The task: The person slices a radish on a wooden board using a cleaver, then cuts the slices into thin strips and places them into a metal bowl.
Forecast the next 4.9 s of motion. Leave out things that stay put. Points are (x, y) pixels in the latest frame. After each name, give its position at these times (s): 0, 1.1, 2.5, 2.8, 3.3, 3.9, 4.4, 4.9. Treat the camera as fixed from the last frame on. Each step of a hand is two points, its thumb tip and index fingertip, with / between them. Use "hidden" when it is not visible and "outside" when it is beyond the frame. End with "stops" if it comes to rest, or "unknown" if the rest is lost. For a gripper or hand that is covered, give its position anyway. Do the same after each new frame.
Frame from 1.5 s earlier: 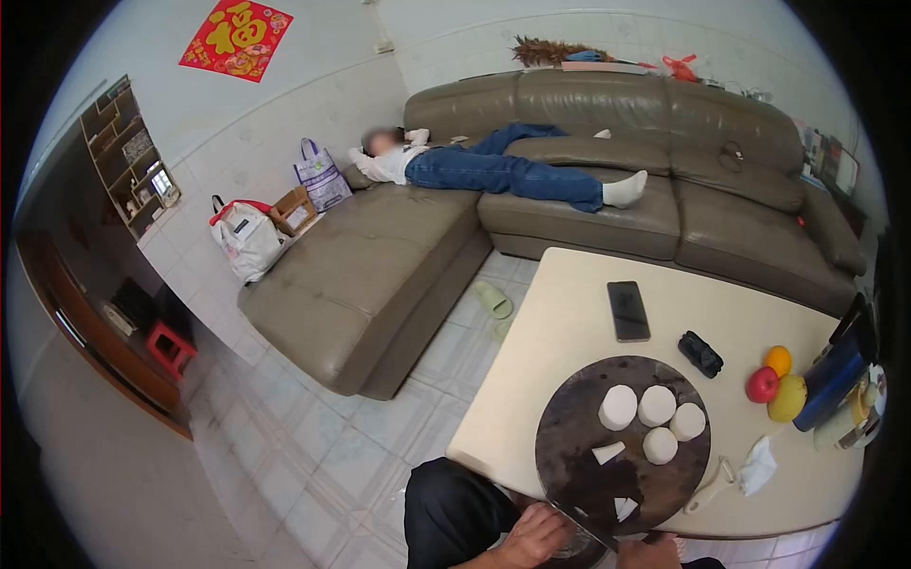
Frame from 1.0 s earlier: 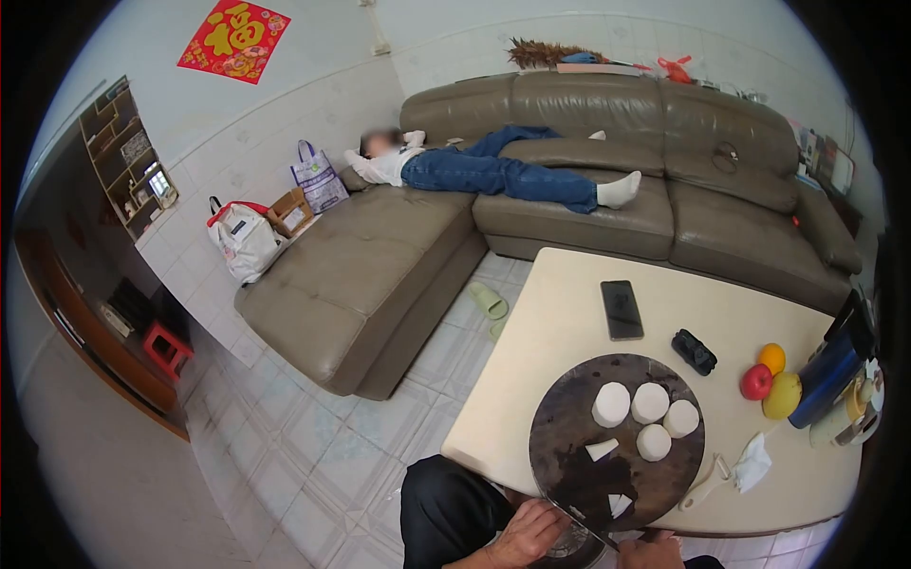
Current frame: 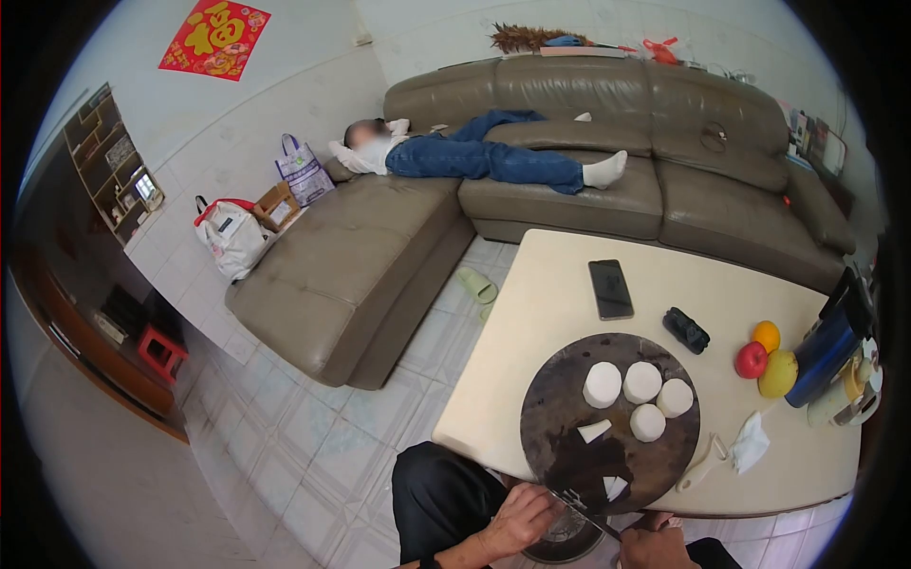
steel cleaver with black handle: (587, 514) (592, 514) (634, 484) (641, 483) (644, 483) (650, 484) (657, 481) (659, 481)
bunch of thin radish strips: (574, 498) (576, 498) (586, 494) (585, 495) (569, 522) (563, 525) hidden hidden
left hand: (551, 517)/(556, 507) (543, 522)/(560, 499) (569, 499)/(586, 484) (560, 515)/(580, 500) (560, 535)/(571, 530) (560, 529)/(565, 519) (568, 527)/(574, 519) (569, 528)/(580, 522)
right hand: (629, 551)/(628, 544) (636, 544)/(637, 541) (638, 536)/(638, 549) (643, 535)/(640, 546) (646, 535)/(641, 546) (649, 537)/(648, 546) stops

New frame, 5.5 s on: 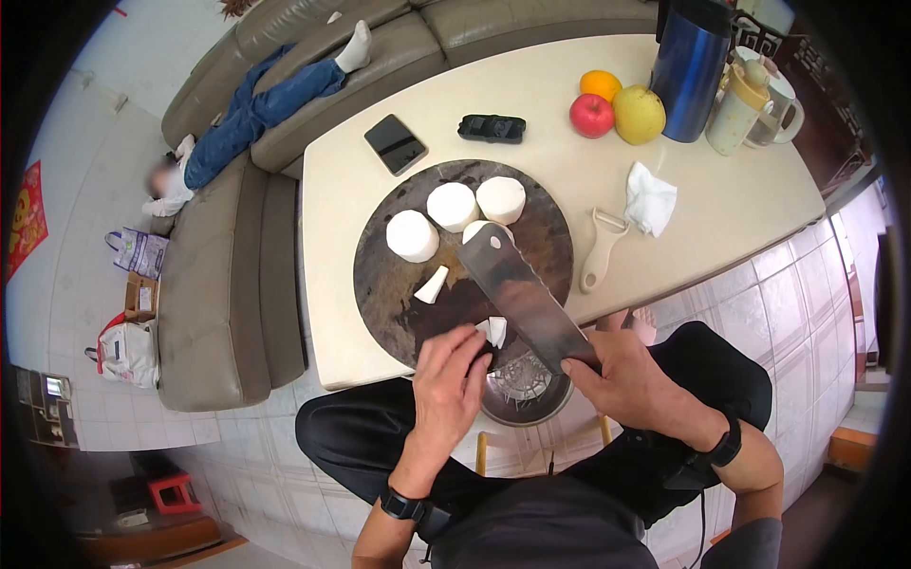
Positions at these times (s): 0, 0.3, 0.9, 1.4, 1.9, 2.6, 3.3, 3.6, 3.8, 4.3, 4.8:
steel cleaver with black handle: (527, 299) (524, 303) (508, 320) (468, 369) (467, 376) (447, 362) (448, 360) (455, 370) stops
thin white radish slice: (487, 329) (493, 334) (473, 358) (466, 356) (468, 358) (461, 352) (466, 354) (471, 361) stops
left hand: (485, 360)/(485, 339) (485, 348)/(487, 325) (466, 379)/(471, 351) (458, 389)/(461, 374) (461, 400)/(463, 378) stops
right hand: (569, 366)/(582, 360) (570, 371)/(588, 368) (557, 381)/(576, 378) (550, 418)/(549, 402) (553, 419)/(553, 400) (531, 410)/(524, 390) (531, 408)/(528, 391) (546, 410)/(540, 398) (535, 413)/(532, 399) (548, 413)/(545, 398) (538, 405)/(535, 389)

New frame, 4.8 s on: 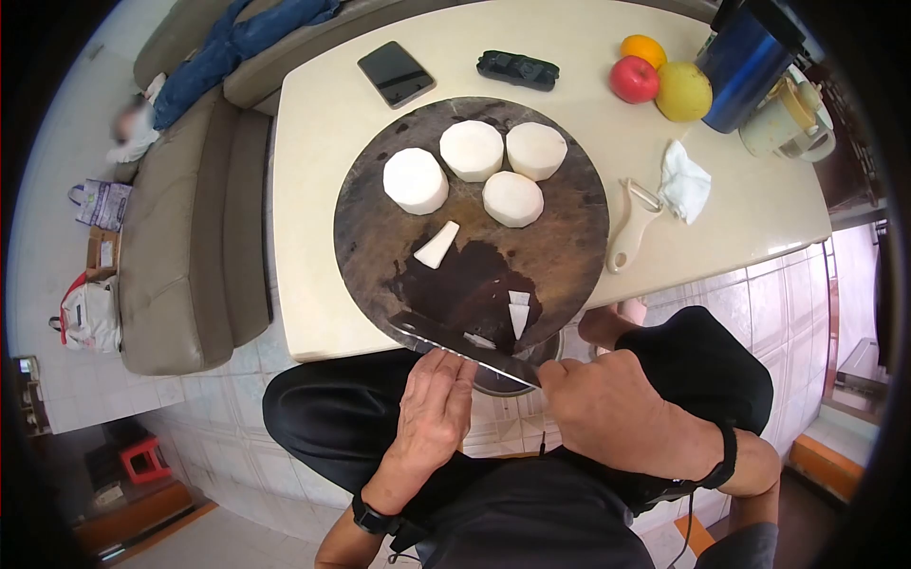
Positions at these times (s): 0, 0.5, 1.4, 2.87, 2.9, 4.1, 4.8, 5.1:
steel cleaver with black handle: (465, 351) (474, 361) (483, 358) (466, 363) (467, 362) (521, 329) (516, 360) (497, 410)
thin white radish slice: (480, 341) (485, 345) (488, 346) hidden hidden (481, 318) (464, 375) (461, 373)
left hand: (461, 388)/(468, 359) (463, 385)/(464, 369) (460, 392)/(467, 359) (441, 358)/(448, 347) (442, 359)/(448, 348) (446, 378)/(455, 357) (436, 362)/(453, 358) (433, 362)/(450, 359)
right hand: (565, 405)/(564, 388) (584, 411)/(585, 395) (595, 387)/(589, 378) (531, 424)/(555, 434) (530, 422)/(555, 433) (579, 394)/(605, 394) (587, 425)/(596, 419) (576, 459)/(582, 454)

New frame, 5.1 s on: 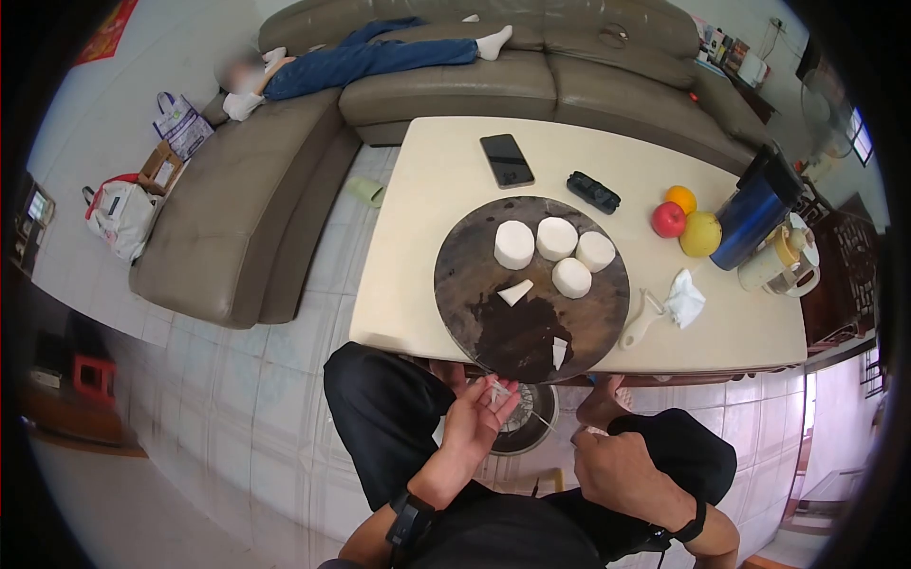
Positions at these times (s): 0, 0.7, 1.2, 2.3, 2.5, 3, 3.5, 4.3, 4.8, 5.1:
steel cleaver with black handle: (532, 413) (541, 401) (575, 282) (571, 291) (572, 291) (573, 293) stops
left hand: (480, 377)/(494, 379) (489, 387)/(489, 378) (499, 401)/(503, 393) (502, 404)/(505, 401) (503, 401)/(506, 398) (504, 404)/(507, 400) (507, 411)/(510, 404) (511, 410)/(513, 406) (518, 416)/(519, 412) (518, 418)/(520, 414)
right hand: (583, 461)/(589, 456) (578, 454)/(583, 465) (590, 338)/(583, 348) (583, 348)/(577, 352) (584, 349)/(576, 354) (584, 349)/(576, 356) (584, 351)/(577, 357) stops

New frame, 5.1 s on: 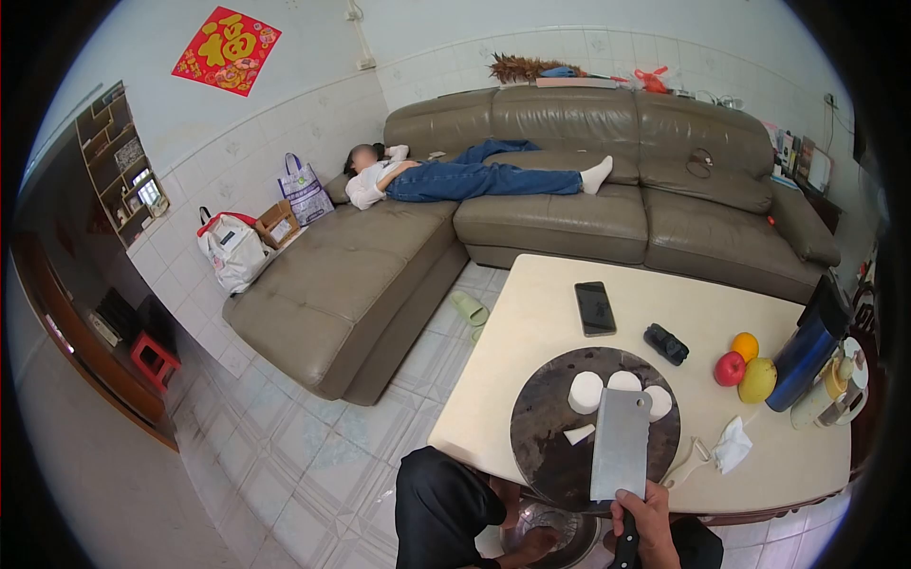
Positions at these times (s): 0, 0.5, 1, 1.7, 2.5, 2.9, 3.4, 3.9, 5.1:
steel cleaver with black handle: (621, 445) (621, 446) (620, 448) (620, 450) (621, 452) (619, 451) (619, 452) (618, 452) (660, 440)
left hand: (556, 540)/(559, 537) (555, 544)/(559, 540) (555, 545)/(558, 541) (556, 545)/(557, 543) (556, 546)/(558, 543) (558, 545)/(557, 543) (555, 546)/(558, 543) (557, 546)/(558, 543) (574, 561)/(579, 559)

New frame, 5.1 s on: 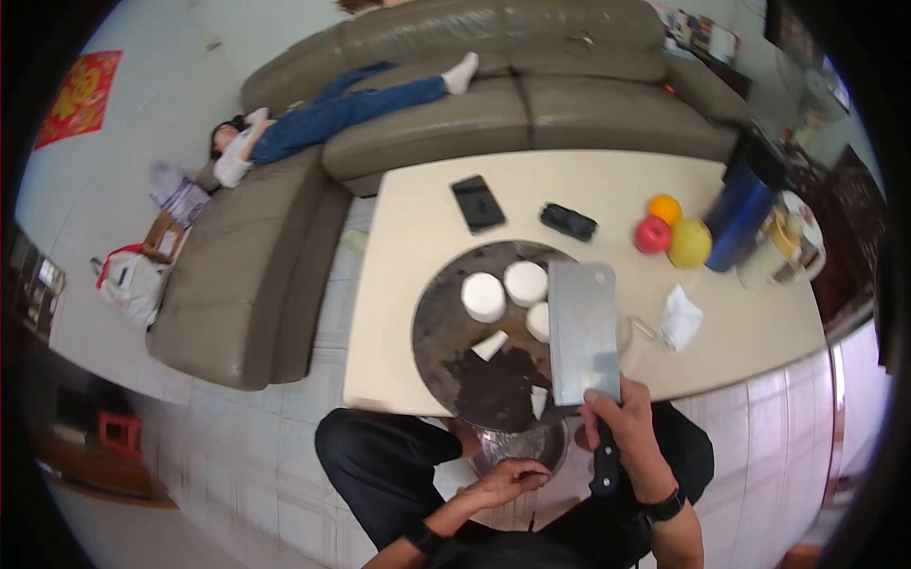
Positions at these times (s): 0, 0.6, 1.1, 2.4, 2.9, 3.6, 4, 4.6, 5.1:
steel cleaver with black handle: (584, 334) (608, 338) (608, 342) (502, 408) (490, 431) (480, 411) (477, 423) (472, 418) (470, 414)
thin white radish slice: (538, 404) (544, 403) (541, 404) (491, 416) stops
thin white radish slice: (539, 391) (547, 396) (542, 402) (523, 410) stops
left hand: (543, 481)/(550, 477) (536, 422)/(547, 389) (535, 415)/(544, 395) (483, 429)/(486, 416) (469, 447)/(480, 428) (479, 441)/(481, 429) (475, 446)/(478, 433) stops
right hand: (589, 395)/(588, 406) (612, 400)/(611, 411) (610, 407)/(607, 411) (549, 460)/(562, 454) (558, 491)/(559, 472) (536, 474)/(536, 453) (543, 480)/(543, 462) (539, 476)/(538, 456) (533, 470)/(531, 453)

